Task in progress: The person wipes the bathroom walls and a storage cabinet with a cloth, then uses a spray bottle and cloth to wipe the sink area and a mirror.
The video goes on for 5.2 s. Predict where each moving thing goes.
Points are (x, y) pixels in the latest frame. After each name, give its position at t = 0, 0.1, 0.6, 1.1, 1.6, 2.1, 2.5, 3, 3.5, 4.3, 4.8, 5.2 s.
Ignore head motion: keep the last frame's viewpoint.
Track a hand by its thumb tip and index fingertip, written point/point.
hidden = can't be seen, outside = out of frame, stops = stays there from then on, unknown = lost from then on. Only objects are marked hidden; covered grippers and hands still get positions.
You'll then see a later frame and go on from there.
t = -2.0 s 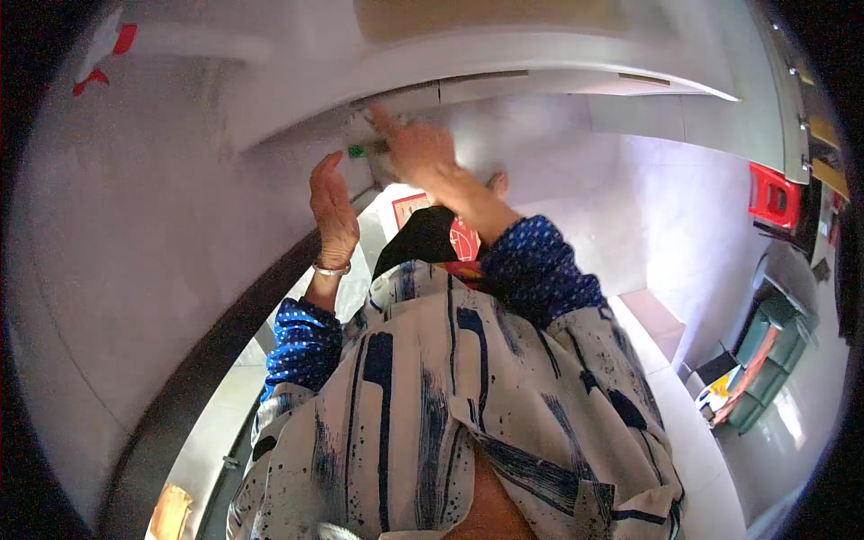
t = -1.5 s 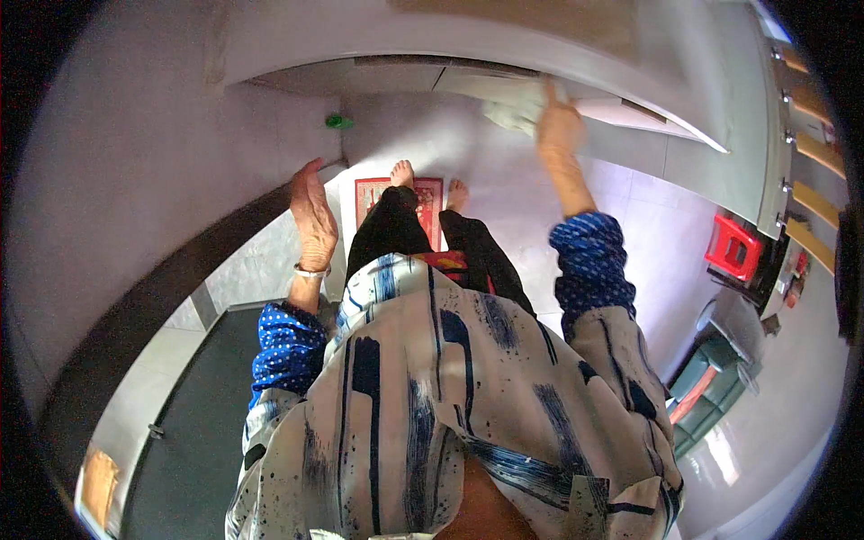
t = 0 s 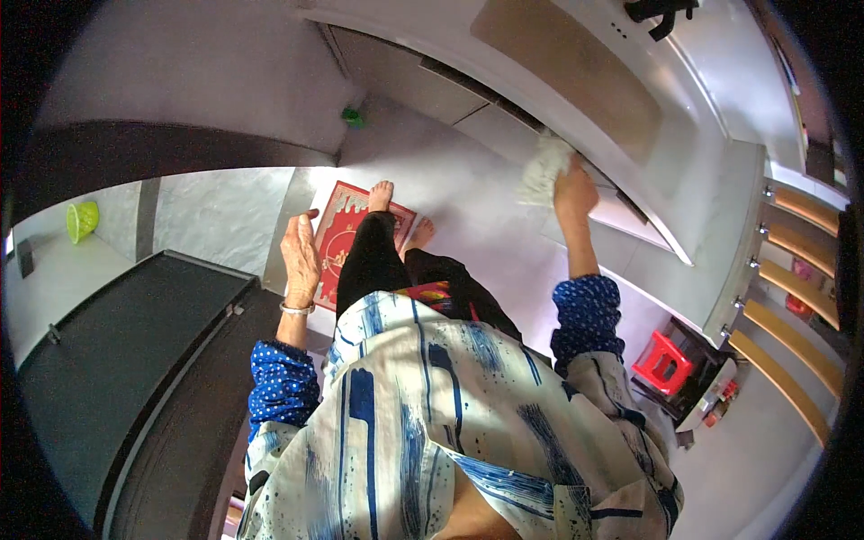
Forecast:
white cleaning cloth: (545, 170) (563, 164) (587, 188) (447, 120) (400, 160) (351, 53) (324, 64) (366, 98) (397, 84) (374, 41) (354, 58) (423, 104)
left hand: (303, 217)/(315, 216) (300, 217)/(312, 216) (338, 202)/(343, 202) (420, 187)/(421, 165) (403, 159)/(367, 131) (385, 63)/(365, 53) (344, 83)/(330, 70) (366, 88)/(356, 63) (416, 94)/(383, 81) (431, 55)/(416, 38) (380, 59)/(355, 48) (444, 112)/(433, 95)
right hand: (559, 167)/(572, 151) (565, 163)/(580, 140) (598, 192)/(610, 170) (495, 135)/(487, 114) (414, 121)/(420, 97) (460, 57)/(457, 31) (447, 68)/(441, 42) (454, 69)/(454, 43) (459, 59)/(457, 36) (464, 48)/(460, 35) (460, 55)/(459, 41) (457, 47)/(456, 35)

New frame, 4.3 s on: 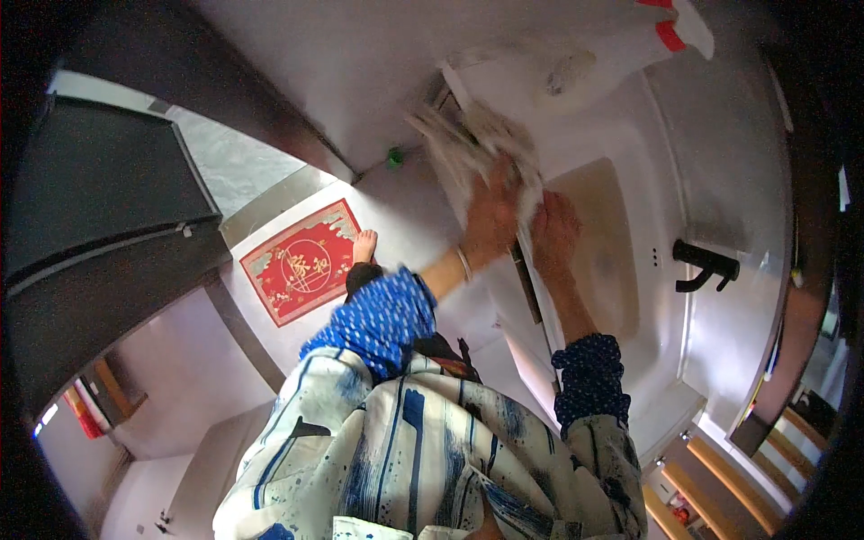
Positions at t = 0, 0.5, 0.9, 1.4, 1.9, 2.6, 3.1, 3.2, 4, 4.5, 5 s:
white cleaning cloth: (483, 146) (449, 131) (463, 205) (421, 146) (473, 210) (504, 251) (476, 224) (478, 235) (566, 372) (617, 391) (619, 405)
left hand: (514, 196)/(515, 171) (467, 149)/(457, 124) (474, 224)/(478, 203) (426, 153)/(435, 149) (475, 215)/(477, 208) (501, 238)/(504, 243) (474, 217)/(493, 219) (477, 221)/(496, 225) (582, 363)/(584, 373) (647, 409)/(628, 390) (677, 406)/(657, 394)
right hand: (539, 206)/(545, 191) (531, 207)/(539, 192) (534, 199)/(540, 186) (533, 193)/(540, 181) (536, 198)/(541, 183) (546, 204)/(551, 192) (534, 205)/(541, 190) (539, 202)/(544, 189) (599, 248)/(610, 229) (620, 407)/(598, 361) (577, 442)/(586, 371)

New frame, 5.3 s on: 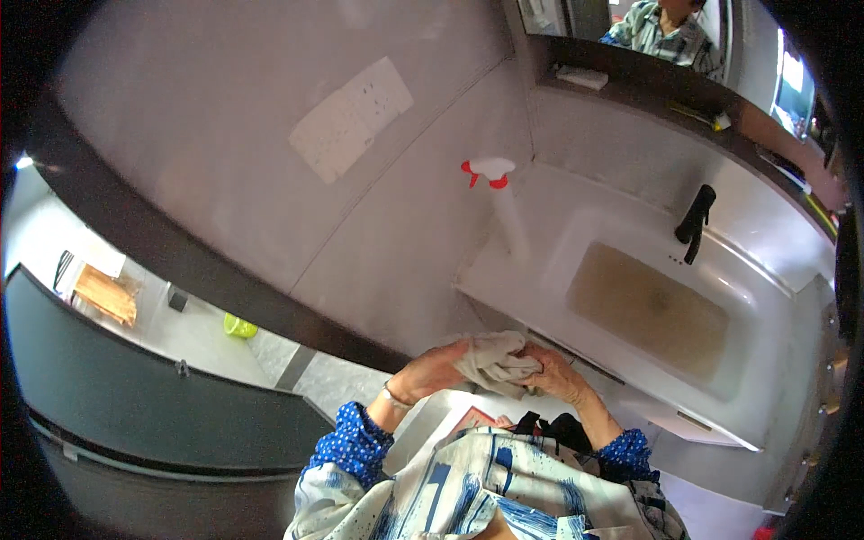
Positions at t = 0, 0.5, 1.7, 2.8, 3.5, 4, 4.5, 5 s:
white cleaning cloth: (497, 362) (579, 83) hidden (503, 105) (581, 127) (477, 142) (499, 80) (444, 158)
white spray bottle with red trigger: (506, 209) (506, 209) (506, 209) (506, 209) (506, 209) (396, 219) (431, 150) (369, 153)
left hand: (464, 342)/(492, 342) (481, 279)/(508, 274) (323, 237)/(313, 225) (297, 193)/(293, 189) (419, 217)/(390, 197) (422, 209)/(387, 195) (454, 136)/(437, 130) (392, 136)/(394, 137)
right hand: (516, 385)/(510, 359) (585, 109)/(589, 91) outside (499, 123)/(494, 114) (558, 110)/(573, 104) (473, 160)/(466, 146) (491, 106)/(482, 94) (456, 141)/(446, 136)

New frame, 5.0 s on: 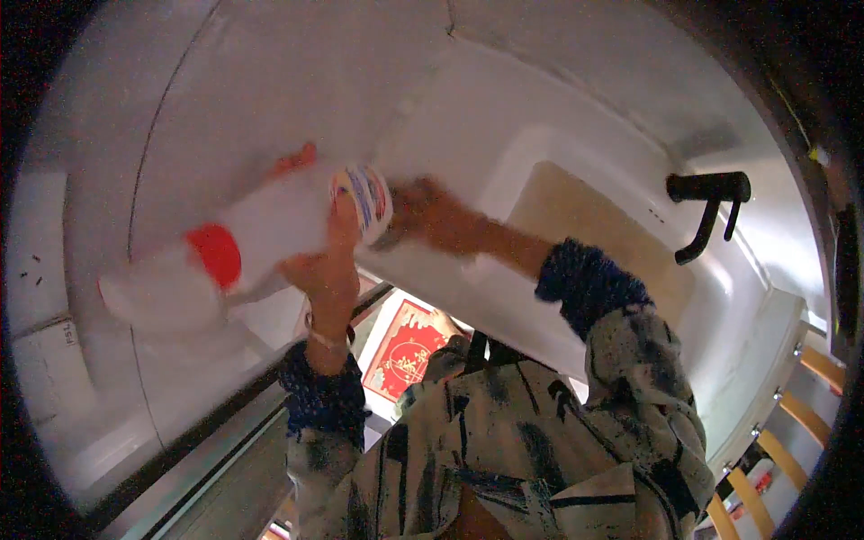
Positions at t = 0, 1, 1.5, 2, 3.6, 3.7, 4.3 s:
white cleaning cloth: (396, 209) (425, 90) (499, 183) (469, 129) hidden hidden (589, 127)
white spray bottle with red trigger: (270, 229) (490, 107) (566, 83) stops
left hand: (306, 210)/(310, 192) outside (517, 247)/(493, 204) (302, 393)/(276, 383) (424, 223)/(421, 188) (416, 220)/(414, 184) (347, 370)/(334, 337)
right hand: (417, 181)/(401, 166) (414, 141)/(399, 114) (488, 197)/(499, 175) (463, 134)/(497, 96) (423, 45)/outside (401, 64)/(376, 16) (606, 88)/(626, 78)

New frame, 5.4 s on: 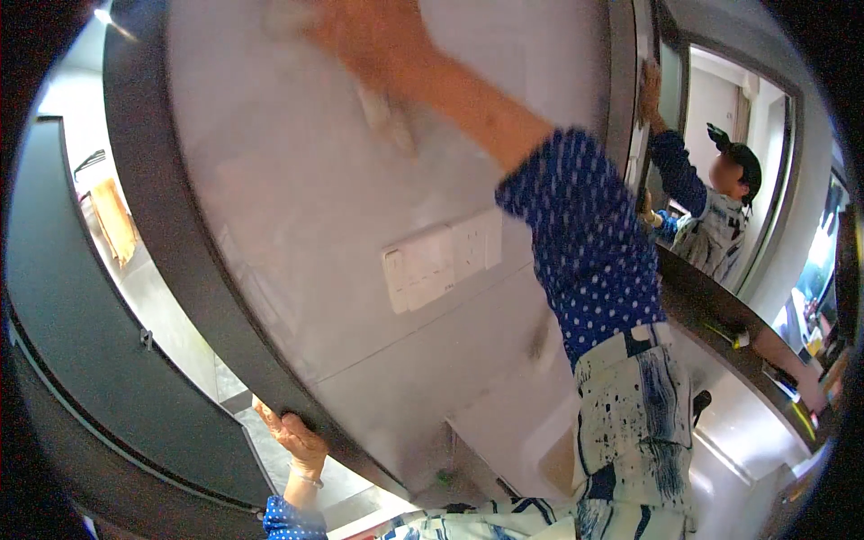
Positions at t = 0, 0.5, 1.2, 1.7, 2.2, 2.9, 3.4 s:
white cleaning cloth: (371, 88) (648, 65) (490, 188) (353, 52) (431, 246) (471, 344) (486, 369)
left hand: (292, 416)/(266, 388) (307, 293)/(308, 296) (380, 149)/(392, 118) (289, 133)/(311, 107) (311, 319)/(320, 293) (474, 117)/(487, 110) (448, 77)/(465, 72)
right hand: (322, 5)/outside (672, 20)/(684, 16) (461, 197)/(463, 169) (343, 70)/(358, 19) (424, 275)/(432, 236) (471, 334)/(469, 320) (480, 362)/(479, 353)

